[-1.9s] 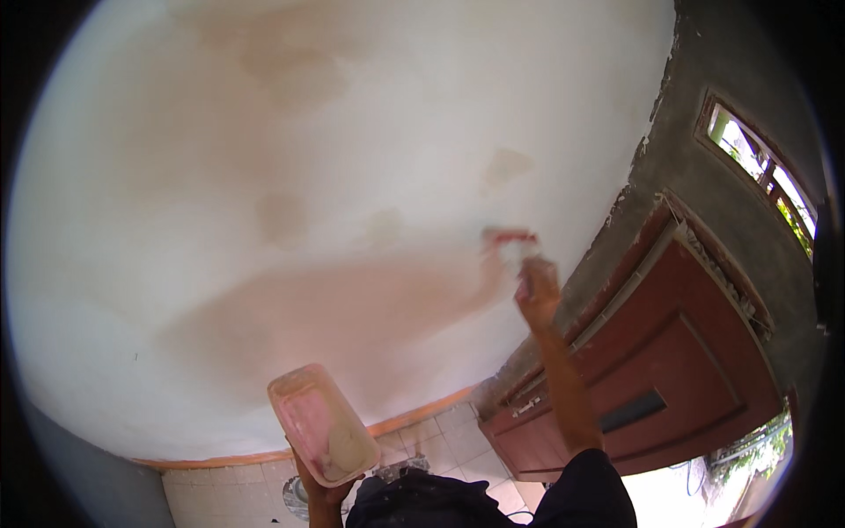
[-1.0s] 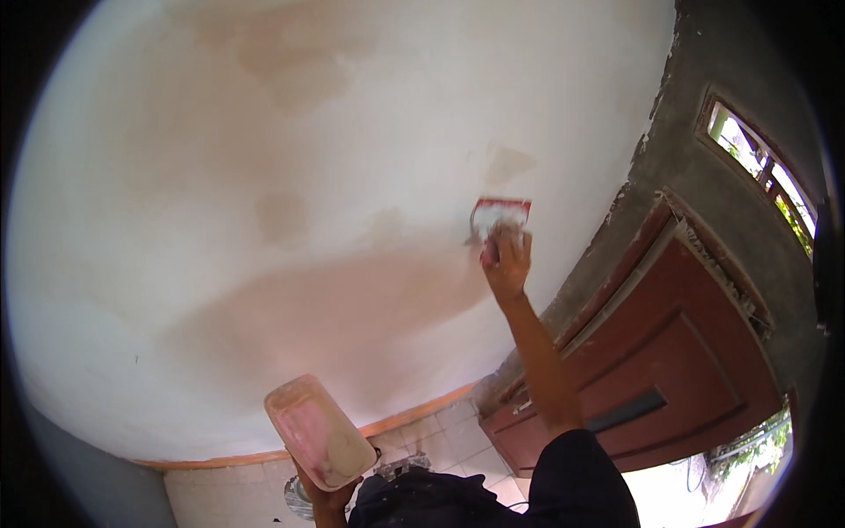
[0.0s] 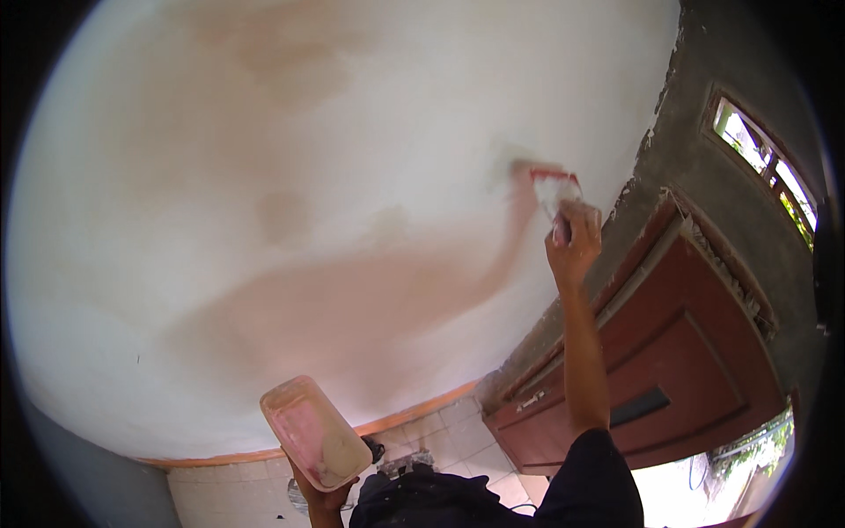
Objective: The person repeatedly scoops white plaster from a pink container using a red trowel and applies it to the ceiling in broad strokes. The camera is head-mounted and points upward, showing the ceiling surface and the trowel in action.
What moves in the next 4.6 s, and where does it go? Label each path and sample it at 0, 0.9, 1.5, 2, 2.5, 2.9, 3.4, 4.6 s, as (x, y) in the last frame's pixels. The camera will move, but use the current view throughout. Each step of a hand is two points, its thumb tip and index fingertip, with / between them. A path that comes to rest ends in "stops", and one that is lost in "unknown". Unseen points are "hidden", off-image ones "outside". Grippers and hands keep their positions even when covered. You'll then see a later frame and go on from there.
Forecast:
pink plastic container: (314, 433) (329, 431) (320, 433) (337, 431) (392, 434) (388, 442) hidden (388, 438)
red trowel: (557, 195) (532, 137) (540, 157) (510, 332) (458, 408) (472, 409) (483, 395) (424, 448)
left hand: (312, 473)/(321, 430) (344, 470)/(331, 428) (337, 470)/(328, 431) (312, 448)/(339, 427) (345, 437)/(378, 419) (344, 447)/(375, 427) unknown
right hand: (560, 221)/(559, 204) (536, 174)/(538, 160) (535, 193)/(538, 180) (511, 343)/(516, 333) (477, 400)/(475, 396) (480, 394)/(483, 392) (498, 392)/(498, 380) (439, 447)/(442, 424)

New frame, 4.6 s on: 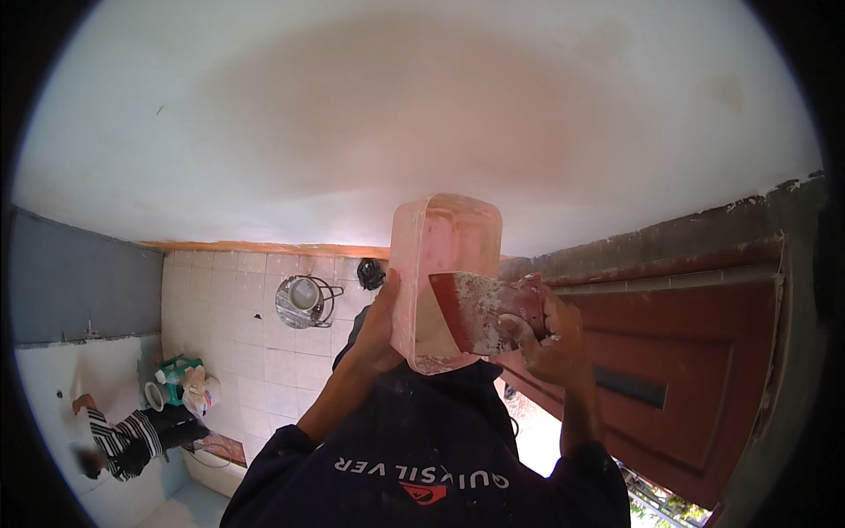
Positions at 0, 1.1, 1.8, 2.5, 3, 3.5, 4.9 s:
pink plastic container: (442, 280) (432, 272) (426, 257) (418, 253) stops
red trowel: (485, 313) (716, 224) (658, 97) (724, 122) (750, 148) (680, 176) (732, 129)
left hand: (387, 270)/(433, 267) (385, 258)/(431, 257) (382, 247)/(427, 244) (374, 243)/(421, 239) (367, 245)/(414, 237) (371, 242)/(414, 236) (367, 244)/(408, 232)
right hand: (505, 321)/(518, 294) (696, 225)/(705, 224) (643, 112)/(667, 118) (731, 137)/(733, 133) (740, 164)/(747, 162) (670, 192)/(677, 187) (719, 155)/(728, 150)

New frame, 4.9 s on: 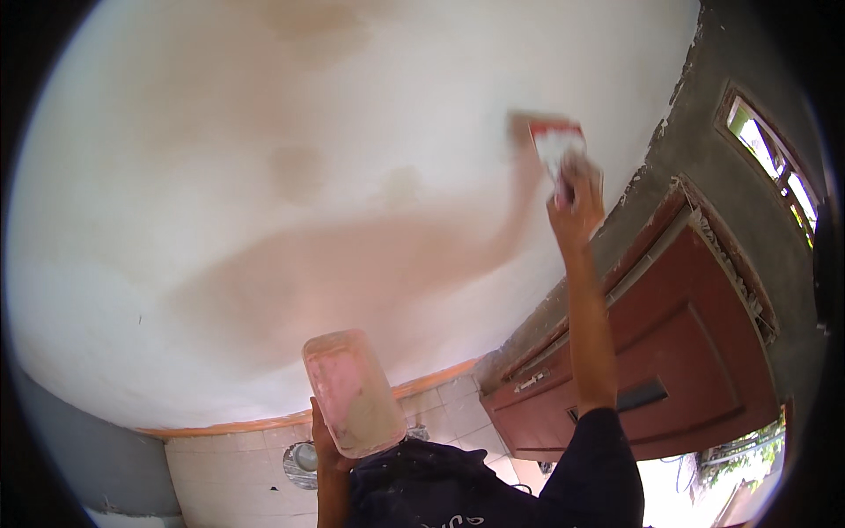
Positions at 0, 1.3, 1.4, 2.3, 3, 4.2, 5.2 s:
pink plastic container: (353, 393) (370, 399) (372, 399) (366, 395) (367, 392) (374, 366) (383, 363)
red trowel: (558, 150) (484, 345) (473, 356) (434, 374) (426, 383) (412, 356) (399, 357)
left hand: (315, 398)/(344, 380) (334, 402)/(372, 384) (337, 401)/(375, 384) (335, 413)/(371, 396) (335, 413)/(367, 392) (341, 397)/(381, 372) (351, 393)/(378, 371)
right hand: (560, 182)/(563, 172) (499, 357)/(506, 343) (493, 364)/(497, 351) (451, 376)/(448, 345) (441, 392)/(440, 353) (421, 374)/(435, 355) (408, 361)/(418, 348)

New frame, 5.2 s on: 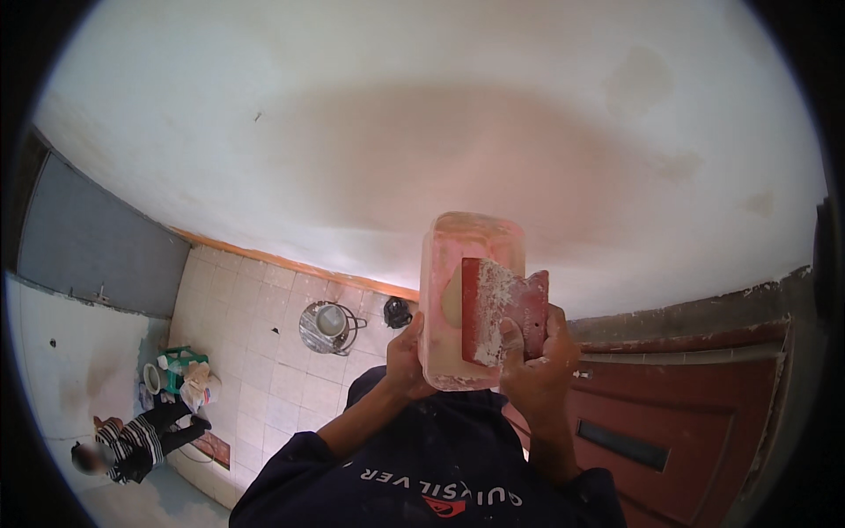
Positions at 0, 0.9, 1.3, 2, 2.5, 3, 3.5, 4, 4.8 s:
pink plastic container: (469, 298) (454, 309) (428, 318) (429, 319) (421, 318) (426, 313) (423, 311) (421, 309) (420, 318)
red trowel: (502, 312) (474, 315) (450, 324) (446, 323) (450, 318) (449, 311) (464, 323) (441, 299) (436, 314)
left hand: (417, 313)/(457, 302) (409, 321)/(445, 309) (372, 312)/(422, 296) (378, 320)/(418, 301) (356, 319)/(402, 296) (372, 309)/(414, 294) (367, 306)/(413, 289) (367, 308)/(416, 292) (363, 317)/(406, 298)
right hand: (510, 322)/(527, 313) (478, 324)/(497, 317) (457, 340)/(476, 329) (453, 336)/(474, 327) (456, 331)/(474, 319) (451, 326)/(476, 312) (467, 333)/(488, 324) (448, 311)/(469, 305) (459, 325)/(489, 284)

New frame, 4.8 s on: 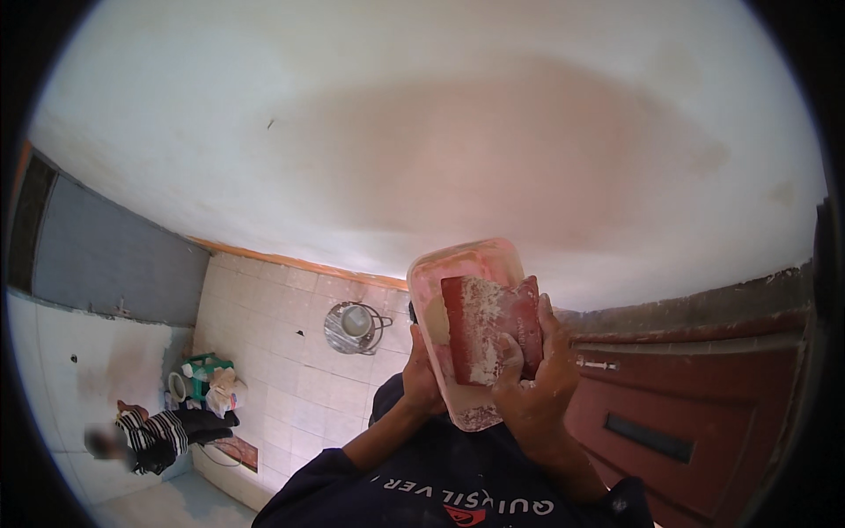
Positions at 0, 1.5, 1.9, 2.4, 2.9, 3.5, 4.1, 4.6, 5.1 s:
pink plastic container: (466, 330) (459, 334) (461, 333) (455, 337) (458, 339) (451, 341) stops
red trowel: (488, 329) (479, 339) (462, 339) (499, 337) (459, 349) (475, 348) (448, 348) (486, 345) (466, 351)
left hand: (402, 332)/(450, 309) (403, 339)/(449, 315) (411, 337)/(438, 320) (398, 336)/(443, 315) (405, 343)/(431, 322) (417, 353)/(422, 330) (409, 345)/(427, 320) (399, 351)/(414, 332) (401, 353)/(419, 332)
right hand: (512, 339)/(546, 295) (505, 347)/(535, 315) (492, 350)/(520, 318) (522, 345)/(545, 320) (502, 360)/(523, 333) (511, 364)/(533, 335) (492, 358)/(509, 330) (521, 354)/(536, 332) (500, 363)/(523, 339)

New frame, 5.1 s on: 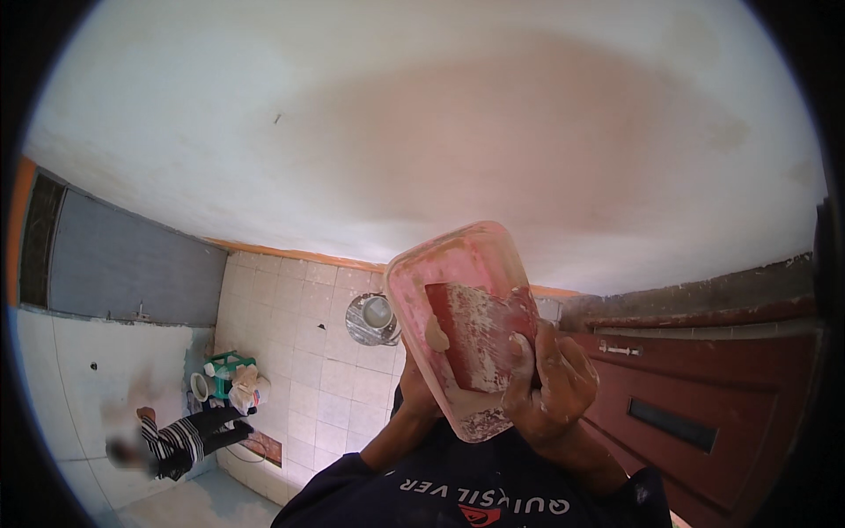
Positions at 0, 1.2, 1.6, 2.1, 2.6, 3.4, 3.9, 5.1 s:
pink plastic container: (463, 327) (450, 322) (450, 324) (446, 324) (424, 328) (501, 318) (481, 317) (473, 309)
red trowel: (481, 335) (481, 323) (455, 331) (467, 337) (488, 346) (602, 316) hidden hidden
left hand: (415, 340)/(435, 318) (405, 335)/(426, 312) (397, 338)/(418, 318) (403, 341)/(428, 315) (405, 336)/(432, 311) (443, 323)/(484, 290) (433, 332)/(478, 294) (412, 329)/(460, 286)
right hand: (517, 347)/(540, 320) (522, 328)/(539, 305) (496, 345)/(511, 315) (513, 342)/(523, 326) (547, 350)/(550, 344) (611, 341)/(618, 314) unknown

